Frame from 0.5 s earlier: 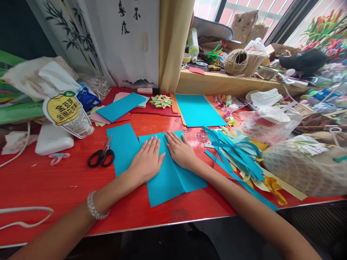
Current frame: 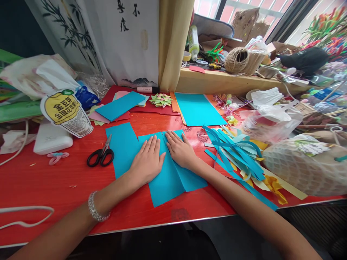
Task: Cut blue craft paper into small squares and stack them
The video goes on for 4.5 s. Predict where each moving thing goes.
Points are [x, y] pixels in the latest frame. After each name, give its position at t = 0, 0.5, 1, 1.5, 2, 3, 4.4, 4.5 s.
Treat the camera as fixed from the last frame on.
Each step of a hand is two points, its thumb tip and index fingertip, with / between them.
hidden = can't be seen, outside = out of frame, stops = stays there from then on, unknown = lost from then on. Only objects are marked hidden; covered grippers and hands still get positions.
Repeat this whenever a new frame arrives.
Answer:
blue paper half-sheet: [163, 179] [159, 177] [160, 177] [162, 178] [157, 173] [155, 167] [151, 151] [155, 152]
blue paper half-sheet: [185, 170] [184, 169] [185, 170] [184, 170] [181, 163] [178, 156] [174, 148] [174, 146]
left hand: [165, 154]/[160, 139] [165, 154]/[161, 140] [166, 155]/[161, 140] [166, 154]/[160, 140] [165, 154]/[162, 139] [166, 153]/[159, 137] [162, 149]/[158, 135] [160, 146]/[156, 131]

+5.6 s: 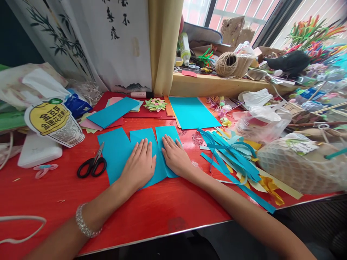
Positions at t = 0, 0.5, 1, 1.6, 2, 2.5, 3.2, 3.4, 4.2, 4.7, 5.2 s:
blue paper half-sheet: [146, 155] [145, 153] [143, 152] [146, 148] [144, 147] [145, 146] [143, 147] [144, 145] [145, 142] stops
blue paper half-sheet: [170, 149] [169, 148] [170, 148] [169, 146] [169, 145] [168, 144] [170, 144] [170, 143] [170, 140] stops

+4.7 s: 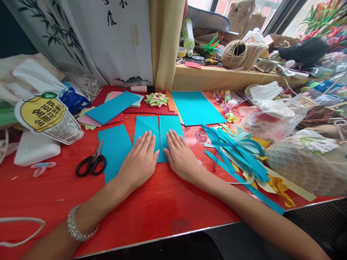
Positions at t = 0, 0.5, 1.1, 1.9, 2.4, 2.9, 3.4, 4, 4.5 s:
blue paper half-sheet: [172, 136] [171, 135] [171, 137] [167, 151] [168, 151] [175, 171] [182, 171] hidden hidden
blue paper half-sheet: [116, 151] [116, 151] [116, 151] [116, 151] [119, 160] [137, 158] [157, 156] [160, 137] [161, 141]
blue paper half-sheet: [113, 107] [113, 107] [113, 107] [113, 107] [113, 107] [113, 107] [113, 107] [113, 107] [112, 100]
left hand: [159, 153]/[156, 137] [159, 155]/[155, 140] [159, 157]/[152, 140] [152, 150]/[157, 145] [118, 138]/[109, 126] unknown
right hand: [165, 148]/[165, 134] [164, 151]/[164, 138] [165, 153]/[165, 140] [173, 143]/[169, 137] [170, 150]/[174, 132] [167, 150]/[167, 137] [170, 144]/[168, 136] [176, 141]/[175, 134] [177, 142]/[176, 134]

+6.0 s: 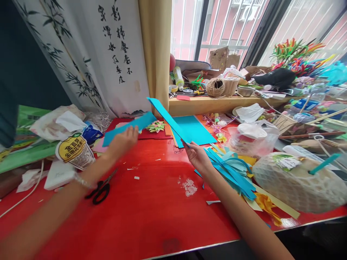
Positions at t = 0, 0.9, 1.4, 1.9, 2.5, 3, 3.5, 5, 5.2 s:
blue paper half-sheet: [129, 128] [144, 174] [145, 174] [142, 178] [140, 182] [143, 171] [139, 175] [139, 174] [140, 171]
left hand: [130, 136]/[138, 129] [133, 186]/[125, 169] [133, 185]/[126, 170] [135, 182]/[133, 166] [133, 171]/[133, 169] [135, 161]/[130, 147] [135, 160]/[133, 152] [137, 163]/[137, 158] [136, 163]/[137, 158]
right hand: [187, 145]/[191, 140] [172, 162]/[172, 153] [170, 163]/[172, 167] [169, 176]/[171, 157] [168, 164]/[167, 153] [173, 156]/[171, 151] [173, 156]/[172, 150] stops

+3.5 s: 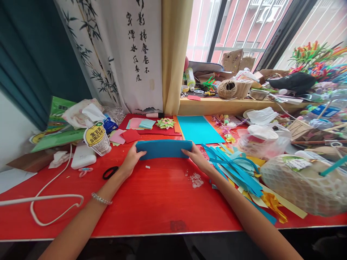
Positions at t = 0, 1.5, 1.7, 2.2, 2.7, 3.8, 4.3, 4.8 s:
left hand: [148, 150]/[146, 143] [149, 153]/[150, 148] [149, 152]/[149, 148] [150, 152]/[150, 147] [148, 151]/[150, 149] [146, 153]/[143, 155] [145, 153]/[141, 156] [144, 159]/[137, 158]
right hand: [183, 149]/[181, 144] [184, 147]/[182, 144] [184, 148]/[183, 145] [186, 146]/[185, 147] [186, 146]/[185, 148] [184, 150]/[186, 154] [183, 150]/[188, 155] [184, 152]/[191, 155]

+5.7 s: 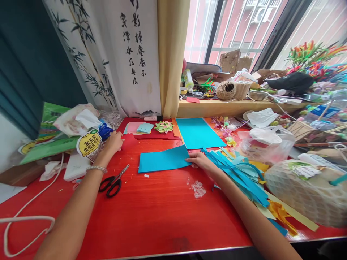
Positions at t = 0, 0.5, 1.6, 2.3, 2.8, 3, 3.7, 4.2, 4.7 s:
blue paper half-sheet: [164, 160] [165, 160] [163, 154] stops
small red paper square: [128, 142] [147, 165] [145, 158] stops
left hand: [130, 138]/[124, 136] [147, 160]/[147, 157] [143, 157]/[138, 155] [144, 161]/[143, 160] [144, 160]/[143, 158] [143, 160]/[143, 159] [144, 161]/[143, 155] stops
right hand: [185, 160]/[185, 161] [184, 160]/[186, 162] [187, 155]/[196, 158] [187, 155]/[194, 159] [189, 154]/[199, 157] [189, 154]/[199, 156] [186, 156]/[185, 158] [186, 157]/[189, 161] [188, 153]/[185, 154]

